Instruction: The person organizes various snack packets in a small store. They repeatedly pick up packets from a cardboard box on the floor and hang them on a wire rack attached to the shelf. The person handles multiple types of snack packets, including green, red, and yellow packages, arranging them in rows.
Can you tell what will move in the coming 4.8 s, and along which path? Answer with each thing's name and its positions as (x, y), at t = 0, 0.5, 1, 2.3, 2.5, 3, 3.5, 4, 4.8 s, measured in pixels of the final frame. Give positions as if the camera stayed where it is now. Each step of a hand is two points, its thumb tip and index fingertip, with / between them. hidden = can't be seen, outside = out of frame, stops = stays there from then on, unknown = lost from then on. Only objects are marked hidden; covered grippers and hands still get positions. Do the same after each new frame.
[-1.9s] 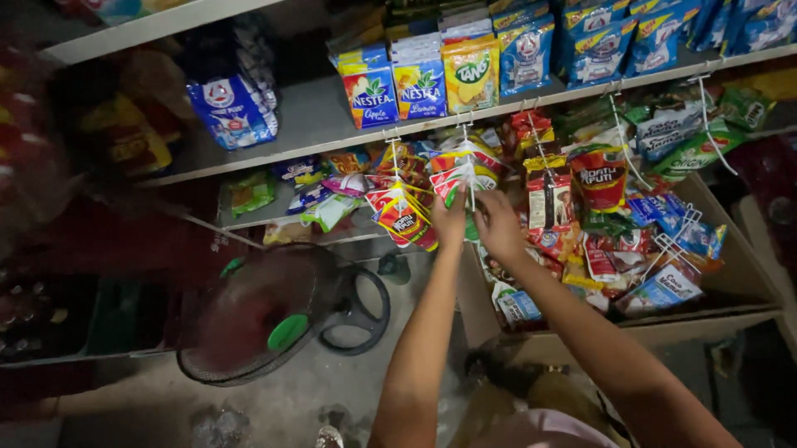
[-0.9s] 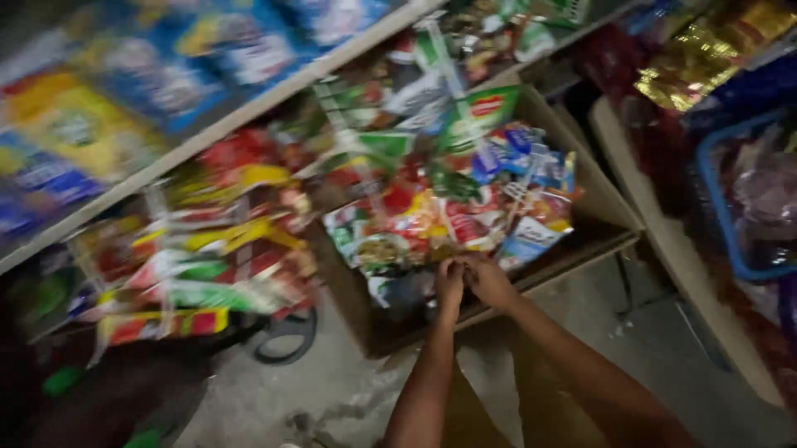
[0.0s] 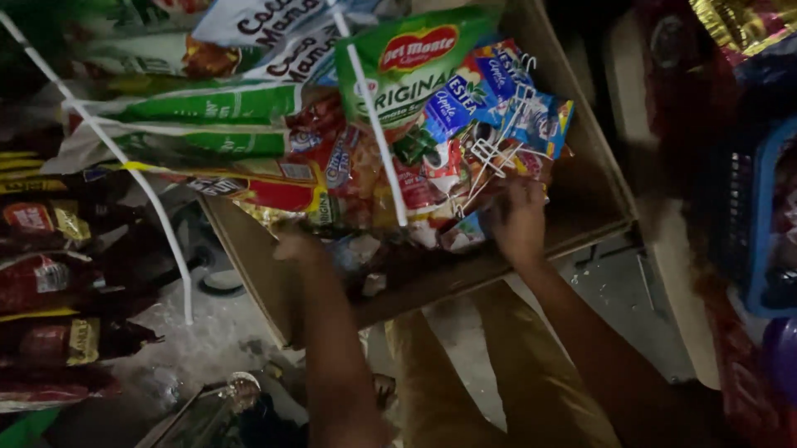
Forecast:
green and white vinegar pouch: hidden hidden hidden outside outside outside (42, 447) outside outside
light blue Coco Mama pouch: (471, 229) (471, 226) (475, 232) (548, 309) (548, 309) (548, 309) (548, 309) (548, 309) (528, 278)
left hand: (268, 215)/(278, 217) (270, 226)/(275, 217) (296, 219)/(294, 209) outside/(5, 406) (4, 438)/(18, 392) outside/(11, 365) (93, 338)/(116, 307) (400, 300)/(404, 286) (520, 275)/(516, 271)
right hand: (490, 208)/(499, 182) (497, 204)/(505, 189) (511, 204)/(522, 188) outside/(6, 404) outside (1, 401)/(10, 381) (146, 361)/(154, 347) (425, 303)/(426, 291) (536, 271)/(536, 266)

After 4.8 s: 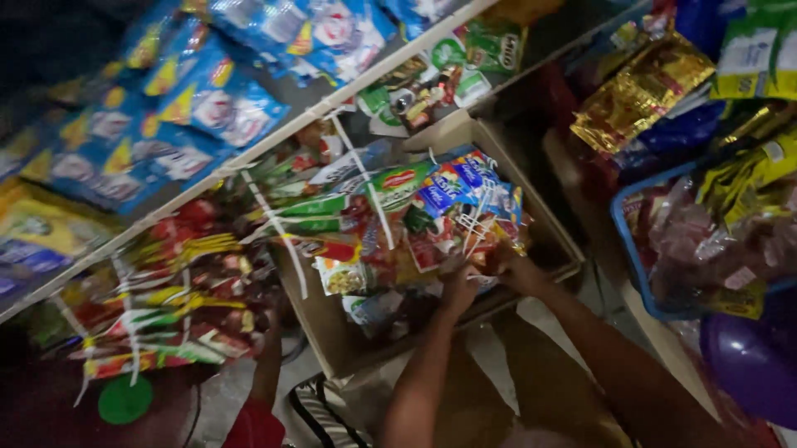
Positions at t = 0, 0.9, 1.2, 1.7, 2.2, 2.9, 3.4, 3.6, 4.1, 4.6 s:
light blue Coco Mama pouch: (483, 276) (406, 305) (412, 278) (417, 262) (402, 185) (355, 180) stops
light blue Coco Mama pouch: (374, 307) (374, 307) (374, 307) (374, 307) (374, 307) (374, 307) (374, 307) (374, 307) (358, 291) (382, 312)
left hand: (482, 278)/(478, 275) (401, 251)/(402, 243) (404, 238)/(404, 228) (400, 229)/(399, 222) (377, 155)/(379, 147) (422, 194)/(393, 182) (441, 237)/(436, 229) (427, 259)/(422, 254) (368, 297)/(349, 282) (380, 307)/(375, 305)
right hand: (498, 278)/(498, 274) (414, 241)/(411, 232) (422, 217)/(423, 209) (424, 208)/(420, 201) (406, 154)/(396, 144) (449, 157)/(425, 138) (480, 208)/(474, 192) (477, 222)/(474, 203) (456, 257)/(450, 242) (400, 318)/(390, 297)

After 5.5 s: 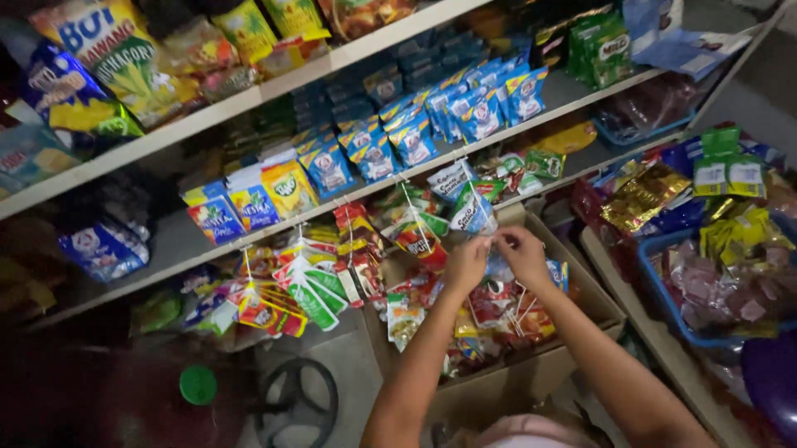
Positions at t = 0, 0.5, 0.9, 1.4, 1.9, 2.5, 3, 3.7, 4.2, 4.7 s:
light blue Coco Mama pouch: (494, 259) (498, 243) (500, 241) (499, 241) (485, 205) (474, 217) stops
green and white vinegar pouch: (416, 342) (416, 342) (416, 342) (416, 342) (416, 342) (416, 342) (436, 343) (437, 343) (500, 296) (496, 245)
left hand: (488, 242)/(491, 236) (487, 232)/(486, 227) (486, 227)/(489, 224) (487, 227)/(488, 226) (473, 190)/(473, 193) (485, 273)/(479, 252) (422, 345)/(409, 335) (440, 341)/(438, 342) (490, 280)/(492, 277) (488, 227)/(486, 226)
right hand: (498, 240)/(498, 234) (497, 224)/(495, 218) (496, 225)/(492, 219) (496, 228)/(493, 221) (486, 225)/(479, 202) (487, 244)/(492, 223) (454, 355)/(444, 336) (446, 337)/(446, 335) (508, 277)/(505, 277) (498, 225)/(498, 220)

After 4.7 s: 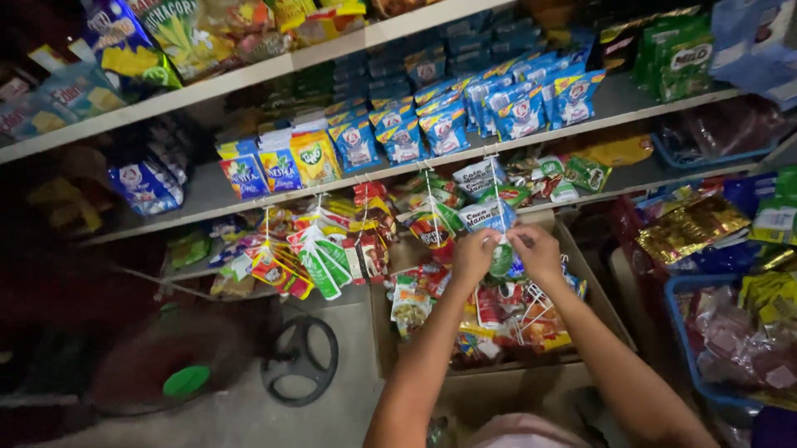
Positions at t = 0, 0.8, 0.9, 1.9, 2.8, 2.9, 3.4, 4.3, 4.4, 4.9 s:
green and white vinegar pouch: (502, 258) (501, 255) (502, 255) (499, 217) (466, 239) stops
red and yellow Datu Puti pouch: hidden hidden hidden hidden hidden hidden (403, 323) (384, 346) (364, 345) (253, 311)
left hand: (498, 237)/(497, 235) (493, 235)/(493, 235) (493, 237)/(492, 235) (488, 186)/(489, 184) (463, 350)/(457, 338) (435, 347)/(432, 333) (423, 342)/(410, 326) (401, 337)/(405, 338) (385, 334)/(391, 336) (287, 281)/(292, 280)
right hand: (510, 237)/(511, 231) (504, 242)/(502, 236) (505, 242)/(503, 236) (503, 208)/(498, 191) (486, 312)/(498, 292) (475, 334)/(472, 329) (423, 347)/(421, 336) (412, 347)/(414, 341) (396, 340)/(395, 333) (290, 280)/(291, 277)

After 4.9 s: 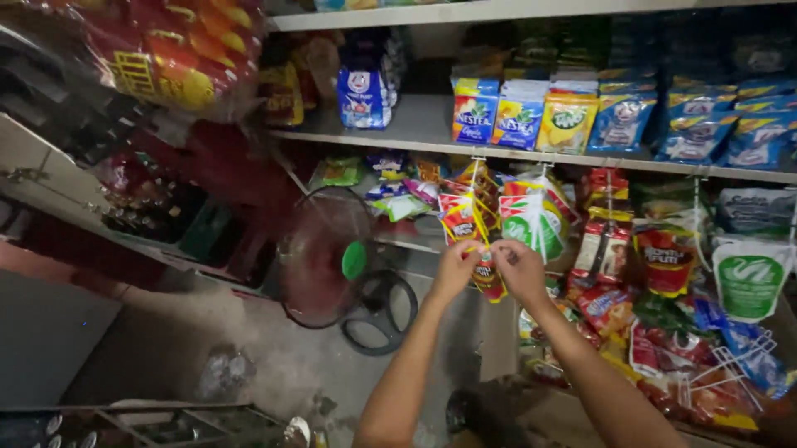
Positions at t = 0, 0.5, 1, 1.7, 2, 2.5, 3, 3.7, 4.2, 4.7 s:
red and yellow Datu Puti pouch: (487, 274) (451, 244) (448, 240) (458, 229) (459, 221) stops
yellow soy sauce pouch with round white logo: hidden hidden hidden hidden hidden (557, 334) (572, 344) (496, 296) (427, 248) (433, 238)
left hand: (482, 249)/(484, 249) (460, 225)/(460, 223) (462, 222)/(465, 223) (463, 261)/(459, 265) (512, 329)/(512, 323) (533, 355)/(526, 343) (537, 365)/(533, 363) (492, 283)/(493, 281) (446, 228)/(443, 229) (458, 225)/(454, 224)
right hand: (494, 250)/(493, 247) (467, 227)/(469, 224) (472, 231)/(474, 229) (478, 282)/(480, 255) (508, 331)/(515, 318) (568, 367)/(564, 352) (566, 354)/(567, 338) (508, 283)/(508, 278) (458, 229)/(461, 224) (471, 227)/(469, 226)

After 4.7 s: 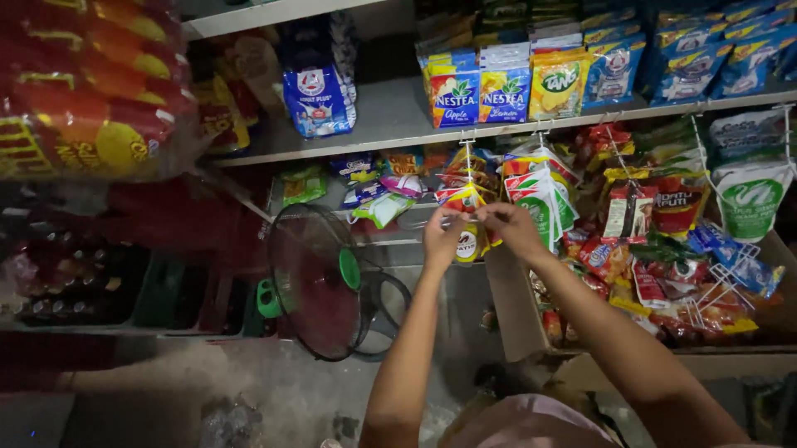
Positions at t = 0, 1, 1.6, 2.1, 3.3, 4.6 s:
yellow soy sauce pouch with round white logo: (467, 243) (457, 229) (450, 228) stops
white wire hook: (716, 292) hidden hidden (694, 297) outside (796, 152)
left hand: (467, 215)/(461, 214) (476, 260)/(470, 252) (585, 306)/(581, 302) (704, 319)/(697, 293) outside outside
right hand: (482, 214)/(478, 213) (486, 274)/(477, 246) (591, 316)/(587, 299) (702, 306)/(706, 299) outside outside

